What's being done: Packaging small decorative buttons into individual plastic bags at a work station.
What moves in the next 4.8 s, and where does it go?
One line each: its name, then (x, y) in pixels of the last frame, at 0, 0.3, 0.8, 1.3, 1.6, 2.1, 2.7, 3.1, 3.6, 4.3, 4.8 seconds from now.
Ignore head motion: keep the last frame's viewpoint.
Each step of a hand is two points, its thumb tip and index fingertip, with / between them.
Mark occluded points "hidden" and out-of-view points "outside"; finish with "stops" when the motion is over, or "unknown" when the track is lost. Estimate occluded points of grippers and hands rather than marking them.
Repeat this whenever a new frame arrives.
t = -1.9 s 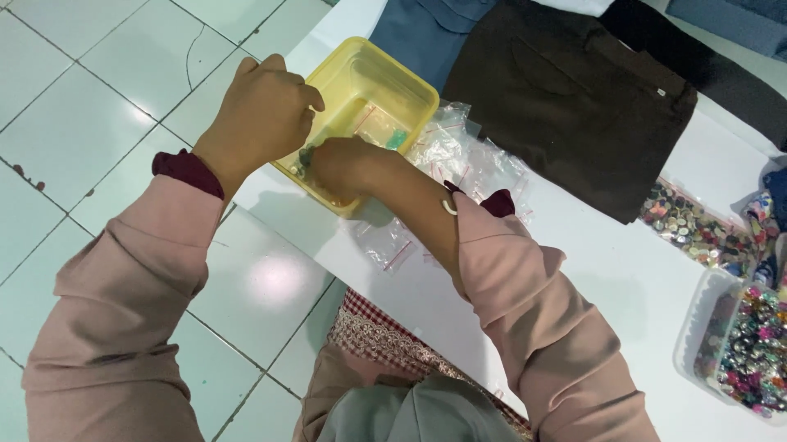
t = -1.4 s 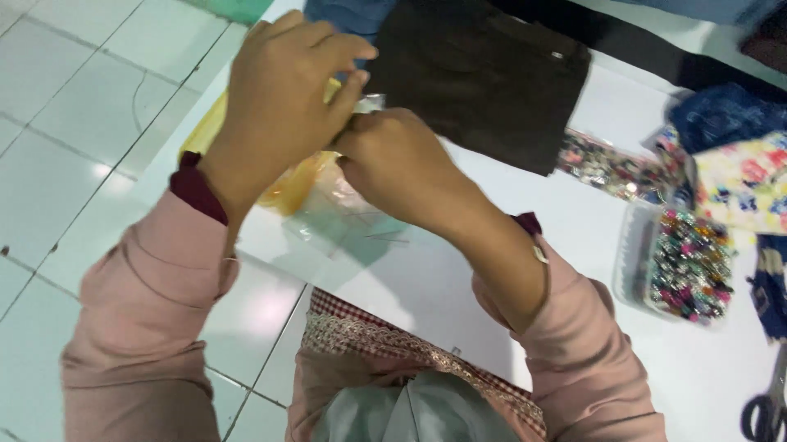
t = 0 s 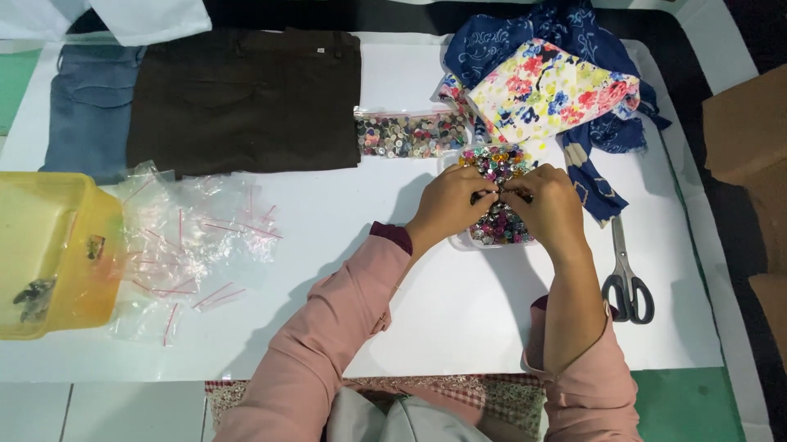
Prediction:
small gray shiny button: hidden hidden hidden hidden hidden (495, 158) (398, 193) (386, 186) stops
small gray shiny button: hidden hidden hidden hidden hidden (525, 171) (417, 197) (393, 186) stops
left hand: (489, 197)/(492, 190) (485, 192)/(492, 184) (500, 183)/(504, 173) (503, 192)/(508, 186) (509, 198)/(507, 188) (490, 168)/(495, 159) (391, 198)/(396, 192) (381, 191)/(386, 186) (406, 196)/(416, 177) (467, 172)/(466, 167) (476, 164)/(477, 165)
right hand: (511, 197)/(508, 187) (516, 186)/(515, 181) (532, 180)/(538, 179) (529, 181)/(535, 179) (526, 181)/(533, 177) (528, 177)/(535, 174) (421, 206)/(417, 192) (400, 190)/(394, 185) (466, 179)/(457, 169) (520, 217)/(522, 201) (521, 192)/(525, 183)

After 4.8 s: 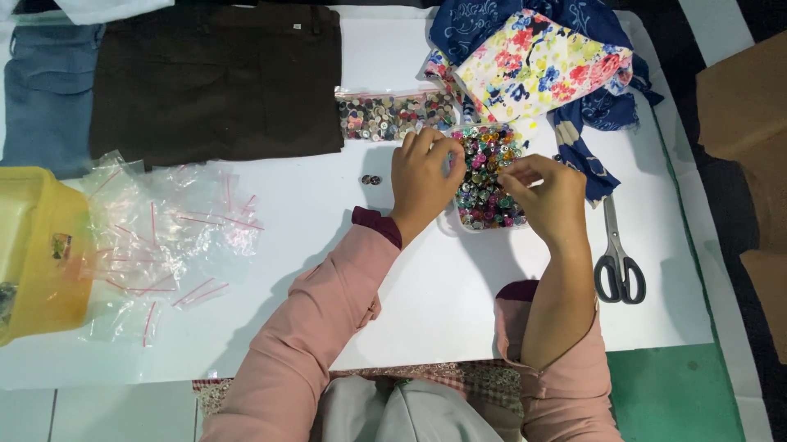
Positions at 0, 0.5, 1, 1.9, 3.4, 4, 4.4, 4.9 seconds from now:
small gray shiny button: (453, 144) (407, 186) (361, 188) hidden (371, 188) stops
small gray shiny button: (499, 176) (416, 194) (372, 189) hidden (381, 186) stops
left hand: (457, 153)/(458, 155) (408, 190)/(405, 187) (360, 194)/(359, 193) (424, 202)/(429, 191) (470, 189)/(472, 179) (485, 188)/(490, 180) (484, 189)/(491, 180) (479, 183)/(488, 174)
right hand: (504, 182)/(508, 172) (427, 195)/(422, 197) (380, 196)/(380, 194) (477, 184)/(476, 177) (517, 181)/(511, 172) (521, 188)/(510, 177) (505, 192)/(499, 180) (499, 192)/(496, 183)

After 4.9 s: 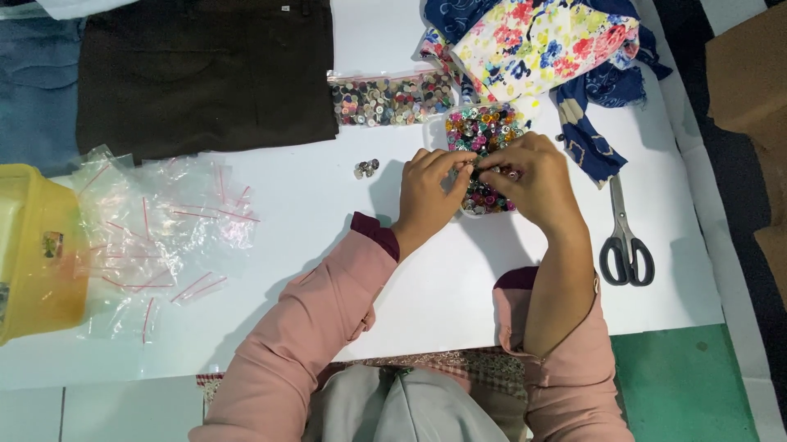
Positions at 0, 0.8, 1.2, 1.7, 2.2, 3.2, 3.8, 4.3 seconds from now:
small gray shiny button: hidden (466, 158) (400, 172) (362, 167) (362, 174) stops
small gray shiny button: hidden (474, 163) (441, 156) (385, 165) (376, 172) stops
left hand: (468, 165)/(477, 155) (461, 166)/(468, 155) (396, 180)/(401, 169) (359, 180)/(360, 168) (360, 177)/(355, 158) (464, 203)/(462, 202) (464, 192)/(463, 182) (451, 194)/(454, 184)
right hand: (488, 174)/(485, 164) (479, 171)/(478, 161) (443, 166)/(445, 157) (394, 169)/(388, 165) (389, 174)/(385, 168) (490, 207)/(483, 195) (484, 199)/(480, 186) (483, 203)/(480, 191)

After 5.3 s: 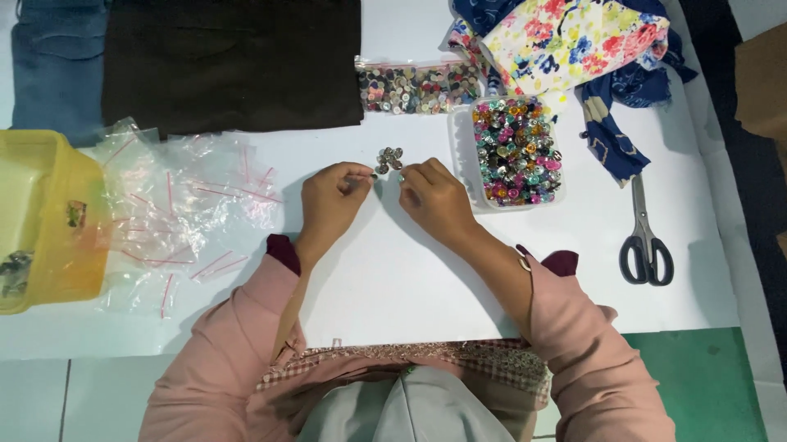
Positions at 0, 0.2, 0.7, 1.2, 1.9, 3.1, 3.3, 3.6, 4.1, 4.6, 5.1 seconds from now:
small clear zip bag with red seal: hidden hidden hidden hidden (252, 248) (269, 224) (327, 190) (371, 172) (378, 177) (388, 181) (395, 180)
small gray shiny button: (373, 176) (386, 179) (388, 179) (390, 183) (390, 183) (390, 183) hidden hidden hidden hidden hidden
left hand: (366, 186)/(369, 177) (382, 190)/(384, 181) (383, 186)/(382, 177) (375, 178)/(381, 168) (239, 271)/(233, 248) (234, 217)/(292, 215) (318, 184)/(335, 182) (374, 167)/(379, 161) (366, 167)/(366, 180) (379, 173)/(375, 190) (401, 218)/(401, 146)
right hand: (408, 184)/(406, 188) (412, 182)/(410, 187) (417, 181)/(412, 182) (419, 178)/(415, 175) (298, 237)/(286, 236) (287, 215)/(282, 213) (335, 200)/(339, 204) (381, 177)/(379, 185) (392, 176)/(390, 177) (396, 186)/(390, 175) (404, 184)/(399, 173)

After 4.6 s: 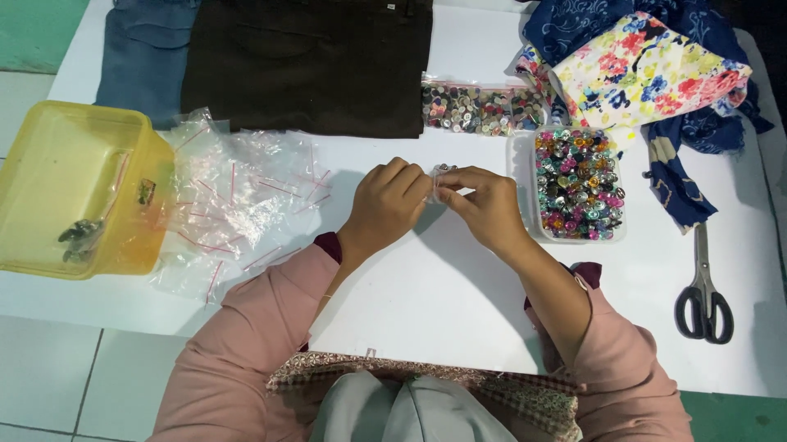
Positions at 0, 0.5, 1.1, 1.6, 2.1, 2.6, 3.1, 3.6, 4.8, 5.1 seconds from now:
small clear zip bag with red seal: (435, 187) (442, 186) (417, 178) (416, 180) (431, 185) (421, 185) stops
left hand: (428, 178)/(422, 194) (442, 224)/(454, 154) (436, 183)/(424, 141) (444, 194)/(427, 138) (454, 207)/(440, 150) (442, 192)/(432, 141) (436, 179)/(428, 145) (443, 187)/(430, 146) (442, 184)/(425, 140) (441, 181)/(423, 140)
right hand: (441, 192)/(437, 181) (449, 192)/(446, 180) (456, 186)/(451, 179) (443, 199)/(442, 191) (453, 176)/(454, 172) (450, 184)/(433, 176) (458, 176)/(449, 172) (449, 187)/(441, 182) (464, 172)/(451, 161) (451, 180)/(441, 173)

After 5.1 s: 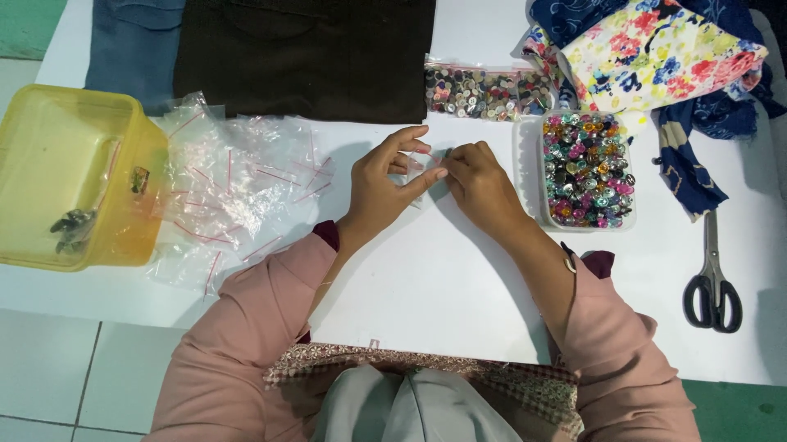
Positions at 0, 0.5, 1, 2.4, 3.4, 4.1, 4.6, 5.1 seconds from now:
small clear zip bag with red seal: (418, 176) (426, 175) (428, 177) (417, 171) (428, 177) (437, 180) (450, 177) (217, 206)
left hand: (441, 172)/(424, 129) (448, 179)/(431, 133) (453, 191)/(444, 140) (442, 177)/(424, 126) (454, 194)/(438, 129) (450, 198)/(448, 144) (447, 196)/(441, 151) (211, 204)/(189, 181)
right hand: (452, 171)/(442, 164) (457, 167)/(455, 157) (443, 174)/(441, 160) (463, 156)/(455, 149) (443, 168)/(447, 156) (449, 172)/(449, 170) (465, 145)/(472, 111) (214, 200)/(220, 196)

